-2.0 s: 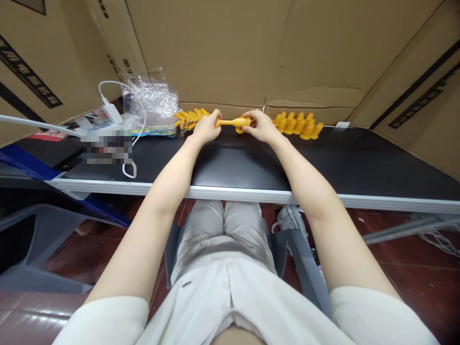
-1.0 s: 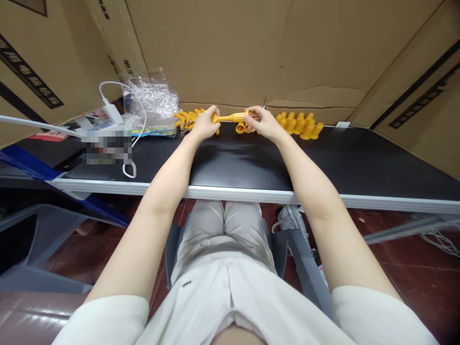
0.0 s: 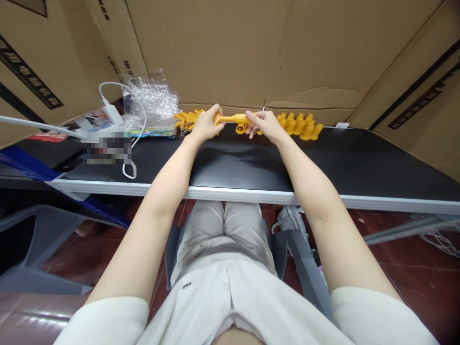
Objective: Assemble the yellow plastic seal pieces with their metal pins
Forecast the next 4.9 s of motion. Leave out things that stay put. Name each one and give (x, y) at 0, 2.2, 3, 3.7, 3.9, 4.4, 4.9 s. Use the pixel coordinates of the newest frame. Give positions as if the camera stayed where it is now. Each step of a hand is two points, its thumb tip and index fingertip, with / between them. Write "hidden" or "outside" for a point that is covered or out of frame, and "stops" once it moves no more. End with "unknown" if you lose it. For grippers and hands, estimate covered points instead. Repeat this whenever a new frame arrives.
yellow T-handle with metal screw pin: (218, 119) hidden (268, 117) stops
yellow plastic sleeve: (241, 119) hidden (276, 120) (275, 124) stops
left hand: (222, 125)/(222, 118) (222, 126)/(226, 119) (223, 128)/(227, 125) (223, 129)/(226, 129) (223, 129)/(226, 130) (223, 129)/(226, 131) (201, 127)/(203, 123)

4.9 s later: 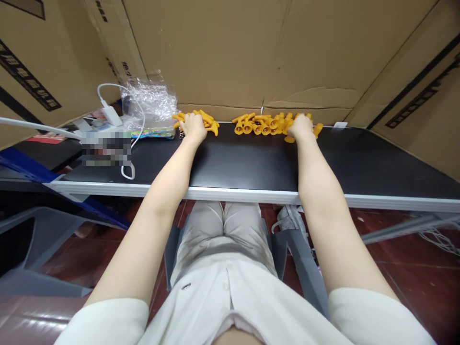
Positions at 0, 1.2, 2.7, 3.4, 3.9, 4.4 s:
yellow T-handle with metal screw pin: (196, 115) (207, 102) (224, 115) (222, 117) (221, 117) (220, 114)
yellow plastic sleeve: (293, 134) (259, 133) (247, 121) (250, 117) stops
left hand: (200, 128)/(203, 124) (209, 110)/(209, 107) (228, 117)/(225, 102) (221, 127)/(226, 115) (219, 126)/(225, 114) (218, 124)/(225, 113)
right hand: (292, 132)/(296, 120) (255, 140)/(259, 132) (238, 127)/(239, 119) (245, 124)/(253, 113) (246, 111)/(253, 115) (248, 98)/(253, 117)

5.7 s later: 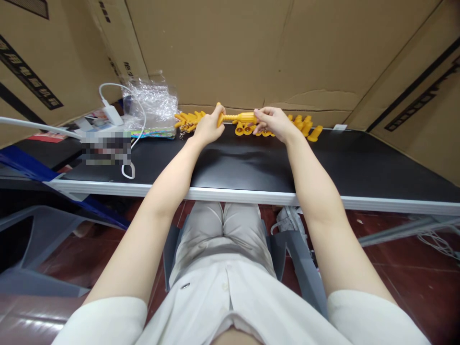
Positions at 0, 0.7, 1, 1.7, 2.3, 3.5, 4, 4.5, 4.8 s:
right hand: (246, 108)/(254, 116) (253, 98)/(248, 121) (246, 115)/(249, 116) (247, 106)/(253, 121) (251, 100)/(252, 126) (243, 122)/(246, 120) (246, 104)/(245, 125) (249, 102)/(244, 124) (245, 127)/(249, 116)

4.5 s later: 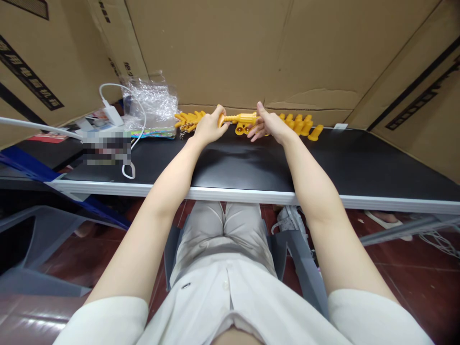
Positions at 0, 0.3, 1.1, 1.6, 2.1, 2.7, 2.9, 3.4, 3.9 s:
yellow T-handle with metal screw pin: (223, 119) (222, 120) (223, 119) (223, 119) (222, 119) (223, 117) (234, 116) (262, 102) (256, 118)
yellow plastic sleeve: (247, 118) (246, 118) (246, 117) (245, 118) (245, 117) (246, 115) (257, 112) (276, 112) (265, 123)
left hand: (226, 125)/(226, 116) (225, 125)/(225, 118) (227, 125)/(226, 117) (225, 125)/(225, 118) (226, 125)/(227, 116) (228, 125)/(227, 111) (224, 125)/(221, 103) (223, 129)/(224, 125) (224, 131)/(226, 132)
right hand: (250, 102)/(244, 123) (245, 127)/(249, 115) (247, 105)/(250, 122) (246, 108)/(248, 120) (244, 109)/(251, 118) (247, 104)/(250, 116) (259, 100)/(258, 109) (269, 115)/(272, 104) (264, 131)/(266, 115)

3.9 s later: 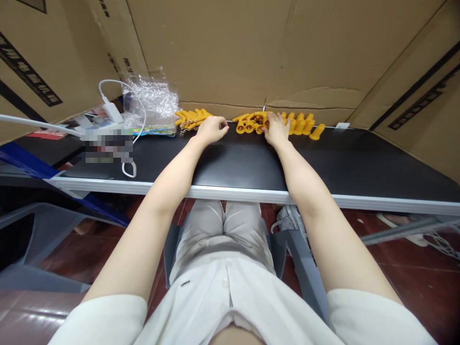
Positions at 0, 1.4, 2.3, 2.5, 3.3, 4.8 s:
yellow T-handle with metal screw pin: hidden hidden (192, 114) (200, 114) (204, 121) (215, 134)
yellow plastic sleeve: (318, 131) (314, 135) (288, 101) (272, 106) (261, 112) (240, 130)
left hand: (225, 129)/(226, 130) (200, 137)/(199, 124) (204, 121)/(204, 120) (207, 116)/(208, 109) (214, 121)/(210, 126) (214, 139)/(216, 131)
right hand: (265, 130)/(267, 114) (305, 136)/(312, 134) (278, 106)/(280, 92) (265, 114)/(265, 98) (257, 120)/(254, 111) (241, 135)/(235, 131)

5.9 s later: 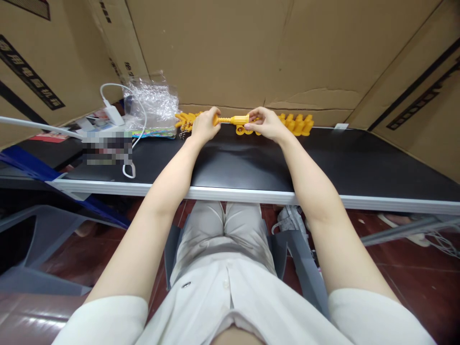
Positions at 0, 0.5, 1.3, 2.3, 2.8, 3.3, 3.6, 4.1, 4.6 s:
right hand: (238, 126)/(245, 119) (248, 97)/(244, 122) (250, 96)/(244, 125) (240, 116)/(245, 117) (242, 115)/(245, 117) (241, 113)/(246, 117) (242, 112)/(247, 120) (242, 107)/(246, 120) (242, 106)/(247, 119)

